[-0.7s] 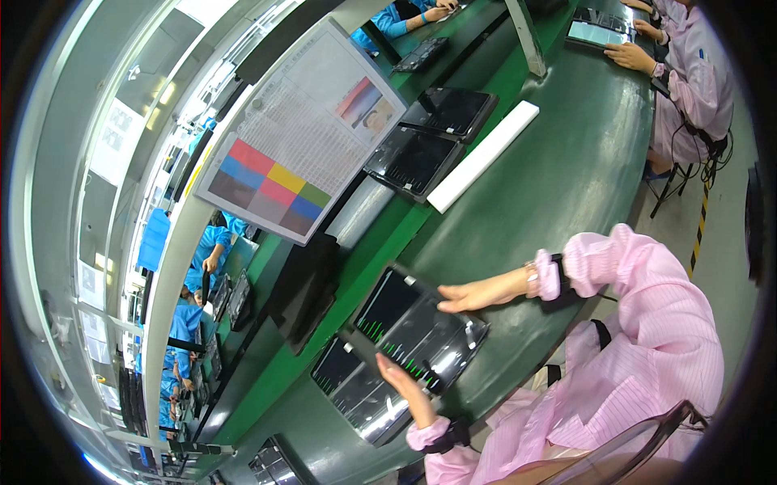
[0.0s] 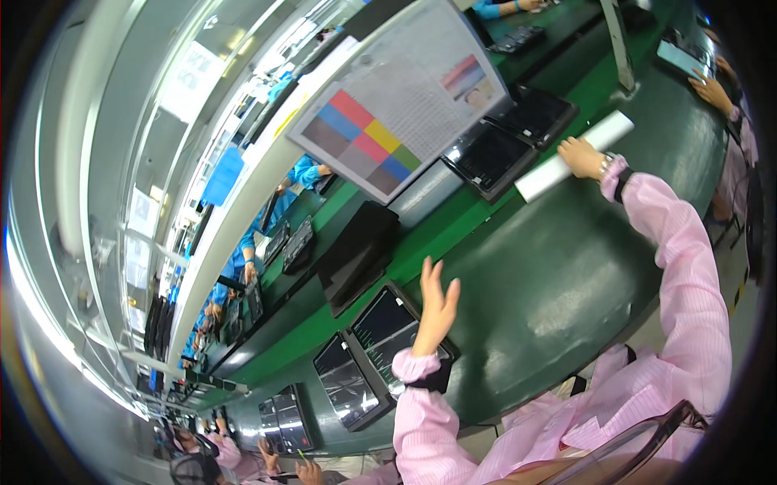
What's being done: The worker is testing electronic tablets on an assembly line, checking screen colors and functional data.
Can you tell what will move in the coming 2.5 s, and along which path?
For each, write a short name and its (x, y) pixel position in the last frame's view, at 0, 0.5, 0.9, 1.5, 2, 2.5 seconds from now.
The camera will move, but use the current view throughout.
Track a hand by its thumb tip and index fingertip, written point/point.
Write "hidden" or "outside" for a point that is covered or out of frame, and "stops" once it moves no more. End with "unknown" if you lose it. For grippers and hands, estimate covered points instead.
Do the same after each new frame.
white foam strip: (575, 155) (631, 130) (649, 145) stops
black tablet in tray: (489, 158) (489, 158) (478, 159) (471, 195) (501, 288) (498, 290)
black tablet in tray: (533, 116) (533, 116) (521, 124) (526, 153) (569, 233) (561, 233)
left hand: (455, 289)/(438, 267) (471, 233)/(461, 228) (469, 215)/(458, 217) (449, 251)/(434, 247) (489, 371)/(466, 357) (471, 322)/(448, 299)
right hand: (576, 169)/(567, 155) (625, 139)/(629, 122) (556, 113)/(568, 110) (570, 144)/(576, 145) (633, 247)/(637, 222) (557, 236)/(536, 221)

